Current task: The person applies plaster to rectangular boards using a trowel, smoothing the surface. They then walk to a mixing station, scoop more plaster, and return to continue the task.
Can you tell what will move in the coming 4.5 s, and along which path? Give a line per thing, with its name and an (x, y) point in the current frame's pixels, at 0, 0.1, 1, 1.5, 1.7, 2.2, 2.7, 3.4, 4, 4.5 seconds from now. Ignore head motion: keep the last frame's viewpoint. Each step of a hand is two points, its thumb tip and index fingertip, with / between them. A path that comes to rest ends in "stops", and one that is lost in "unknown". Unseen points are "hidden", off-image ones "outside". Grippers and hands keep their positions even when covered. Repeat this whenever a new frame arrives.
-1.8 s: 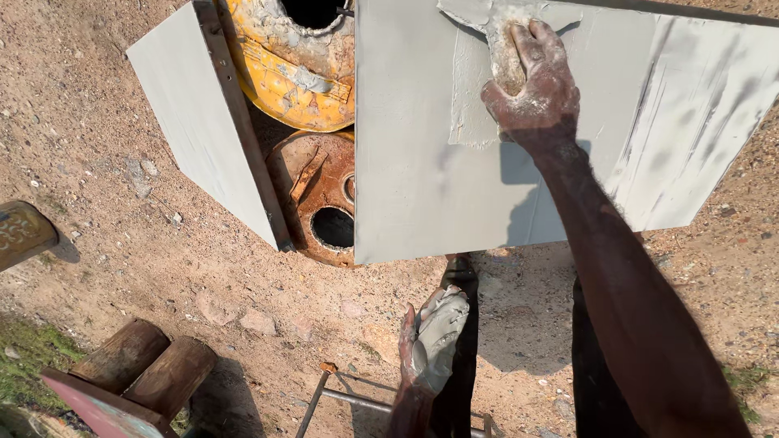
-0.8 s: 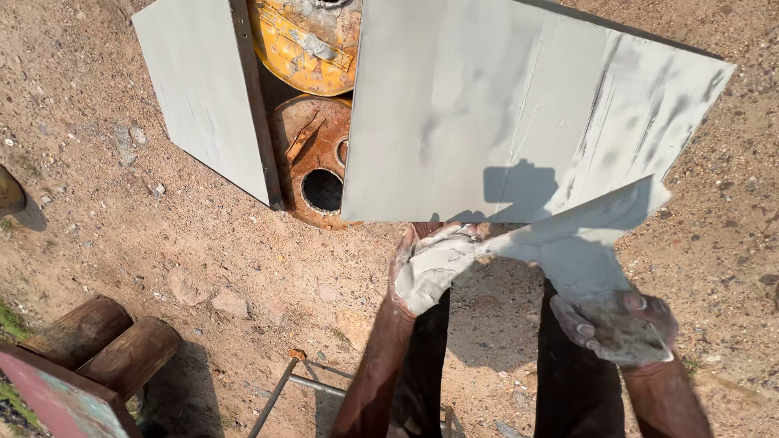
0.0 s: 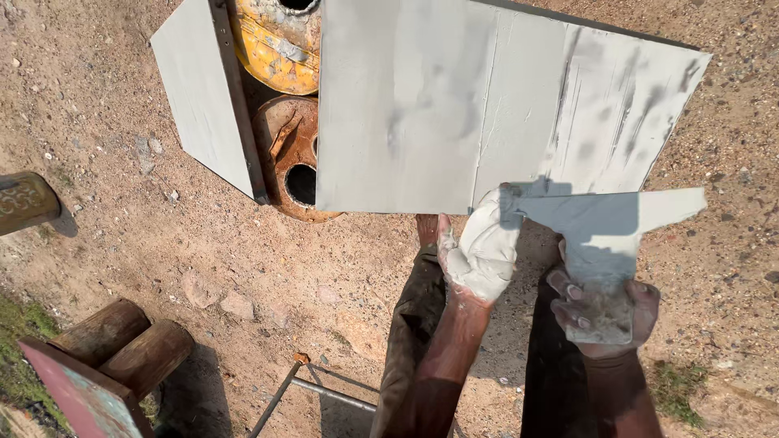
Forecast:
T-shaped plaster trowel: (601, 246) (585, 265) (602, 112) (585, 65) (582, 69) (558, 162) (507, 231) (594, 300) (634, 81) (627, 77)
lump of grey plaster: (489, 246) (514, 254) (485, 248) (491, 271) (489, 273) (475, 265) (464, 253) (549, 271) (507, 273) (524, 269)
left hand: (438, 208)/(500, 181) (454, 214)/(521, 192) (461, 219)/(492, 217) (469, 247)/(497, 246) (468, 247)/(494, 247) (454, 242)/(476, 246) (441, 223)/(469, 220) (536, 210)/(546, 215) (500, 259)/(507, 257) (510, 254)/(522, 260)
right hand: (627, 287)/(591, 273) (625, 298)/(586, 268) (597, 148)/(606, 118) (575, 93)/(599, 53) (571, 92)/(596, 54) (544, 188)/(569, 160) (490, 247)/(516, 226) (617, 303)/(575, 285) (620, 110)/(649, 70) (613, 102)/(642, 63)

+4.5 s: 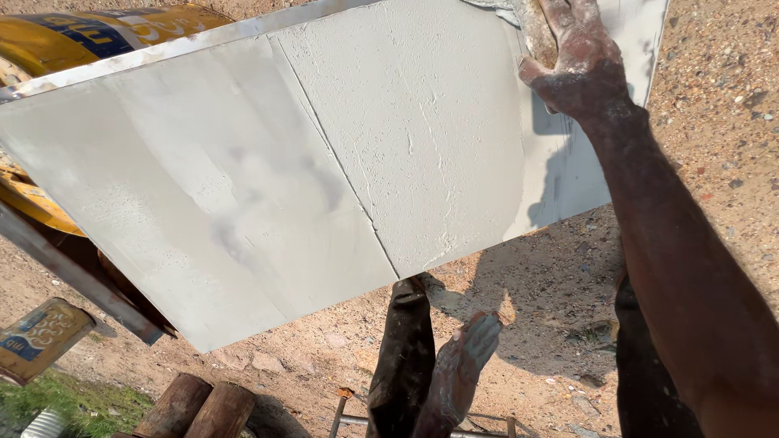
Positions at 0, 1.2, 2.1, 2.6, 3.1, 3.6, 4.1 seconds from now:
T-shaped plaster trowel: (533, 22) (490, 335) (323, 79) (316, 72) (385, 192) (487, 332) outside
lump of grey plaster: (482, 338) hidden (394, 370) (411, 363) (391, 391) (399, 358) (564, 354)
left hand: (455, 329)/(482, 316) (450, 283)/(481, 269) (361, 347)/(390, 323) (385, 347)/(412, 336) (359, 365)/(393, 343) (386, 343)/(410, 316) (464, 349)/(529, 300)
right hand: (527, 68)/outside (490, 382)/(498, 340) (335, 148)/(339, 69) (329, 130)/(328, 55) (392, 243)/(398, 188) (519, 391)/(511, 344) outside

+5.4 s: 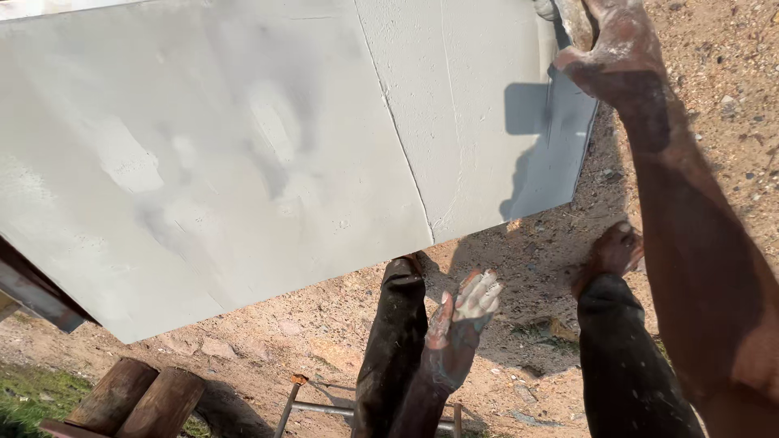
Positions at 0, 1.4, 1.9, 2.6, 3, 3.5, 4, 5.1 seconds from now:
T-shaped plaster trowel: (572, 18) (495, 294) (516, 338) (342, 135) outside (566, 8) (382, 16) (479, 296)
lump of grey plaster: (475, 310) (444, 310) (434, 317) (435, 302) (429, 295) (423, 286) (425, 296) (393, 354)
left hand: (443, 290)/(478, 277) (415, 289)/(438, 262) (379, 294)/(414, 253) (398, 259)/(431, 252) (390, 259)/(420, 247) (394, 253)/(420, 241) (394, 254)/(426, 236) (367, 308)/(388, 285)
right hand: (563, 58)/(576, 8) (500, 346)/(509, 296) (518, 378)/(517, 322) (387, 206)/(355, 149) (102, 171)/outside (529, 64)/(571, 5) (382, 82)/(395, 5) (479, 319)/(487, 273)

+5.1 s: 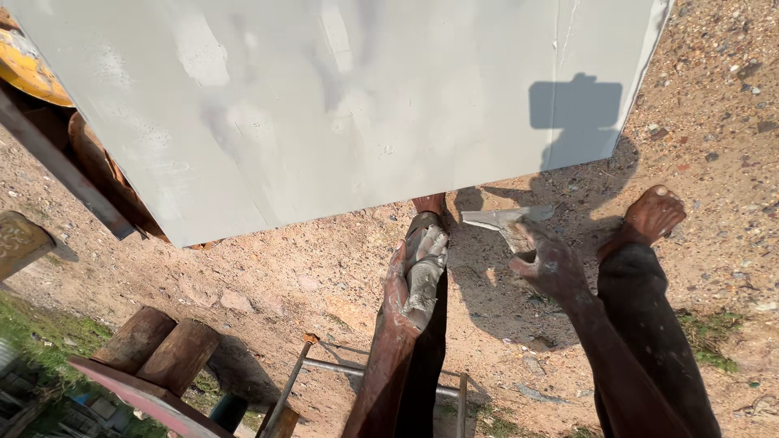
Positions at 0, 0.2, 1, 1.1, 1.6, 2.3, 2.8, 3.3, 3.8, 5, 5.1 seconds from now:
T-shaped plaster trowel: (512, 229) (584, 234) (696, 235) (609, 264) outside outside outside outside outside (609, 98) (625, 49)
lump of grey plaster: (425, 274) (471, 227) (605, 205) (625, 196) (501, 239) (499, 225) (499, 225) (503, 213) (496, 219) (508, 225) (509, 219)
left hand: (405, 227)/(424, 212) (459, 198)/(479, 189) (540, 149)/(618, 134) (559, 132)/(636, 131) (472, 194)/(511, 187) (477, 189)/(504, 201) (474, 199)/(498, 211) (476, 179)/(505, 191) (481, 200)/(479, 196) (487, 185)/(516, 200) (486, 188)/(515, 203)
right hand: (510, 250)/(522, 208) (606, 272)/(580, 229) (686, 319)/(679, 240) (665, 340)/(643, 262) (661, 34)/outside (626, 51)/outside (639, 31)/outside outside outside (590, 132)/(625, 82) (598, 114)/(638, 59)

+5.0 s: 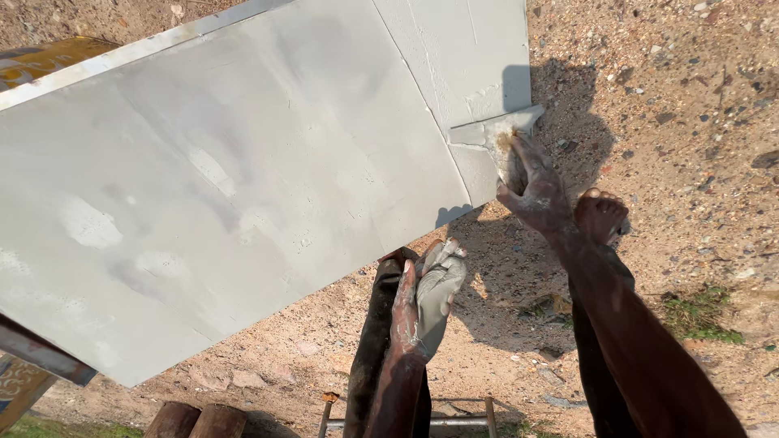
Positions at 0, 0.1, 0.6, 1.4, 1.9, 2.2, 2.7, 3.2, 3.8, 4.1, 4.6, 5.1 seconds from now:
T-shaped plaster trowel: (503, 140) (502, 93) (503, 93) (507, 193) (570, 270) (546, 318) (553, 261) (391, 117) (400, 1) outside outside (381, 8)
lump of grey plaster: (438, 290) (441, 281) (445, 290) (448, 299) (438, 306) (459, 319) (404, 303) (421, 290) (406, 276) (415, 279) (415, 275) (409, 280)
left hand: (406, 258)/(443, 260) (408, 258)/(445, 261) (412, 258)/(448, 250) (417, 275)/(452, 279) (408, 277)/(441, 263) (407, 289)/(457, 264) (354, 289)/(399, 247) (367, 259)/(416, 234) (358, 249)/(400, 224) (371, 249)/(410, 226) (373, 246)/(410, 226) (367, 249)/(404, 227)
right hand: (497, 175)/(513, 122) (499, 156)/(517, 98) (504, 150)/(521, 86) (499, 229)/(516, 188) (580, 302)/(557, 262) (539, 384)/(517, 329) (557, 329)/(526, 292) (434, 182)/(422, 123) (435, 59)/outside (532, 10)/outside (397, 65)/outside (395, 69)/outside

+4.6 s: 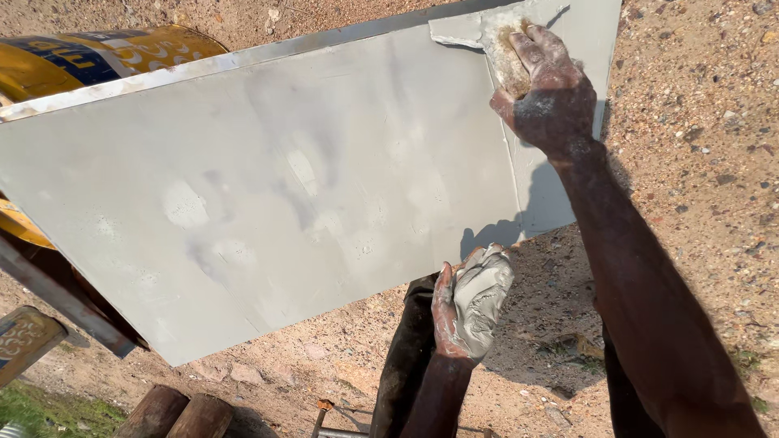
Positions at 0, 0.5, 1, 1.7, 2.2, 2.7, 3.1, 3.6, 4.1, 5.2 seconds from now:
T-shaped plaster trowel: (502, 39) (493, 46) (528, 290) (520, 374) (615, 311) (593, 70) (574, 24) (568, 39) (567, 296) hidden
lump of grey plaster: (482, 299) (476, 304) (452, 312) (518, 332) (511, 324) (519, 311) (507, 299) (499, 299) (485, 324) hidden
left hand: (444, 265)/(481, 250) (437, 266)/(475, 251) (416, 287)/(452, 269) (469, 316)/(527, 283) (447, 293)/(506, 265) (463, 269)/(526, 253) (454, 263)/(511, 248) (447, 262)/(505, 250) (432, 289)/(488, 270) unknown
right hand: (496, 98)/(518, 35) (491, 102)/(511, 40) (535, 319)/(539, 283) (548, 428)/(553, 375) (644, 362)/(591, 337) (592, 133)/(608, 100) (563, 81)/(593, 20) (560, 93)/(588, 30) (577, 320)/(583, 278) unknown

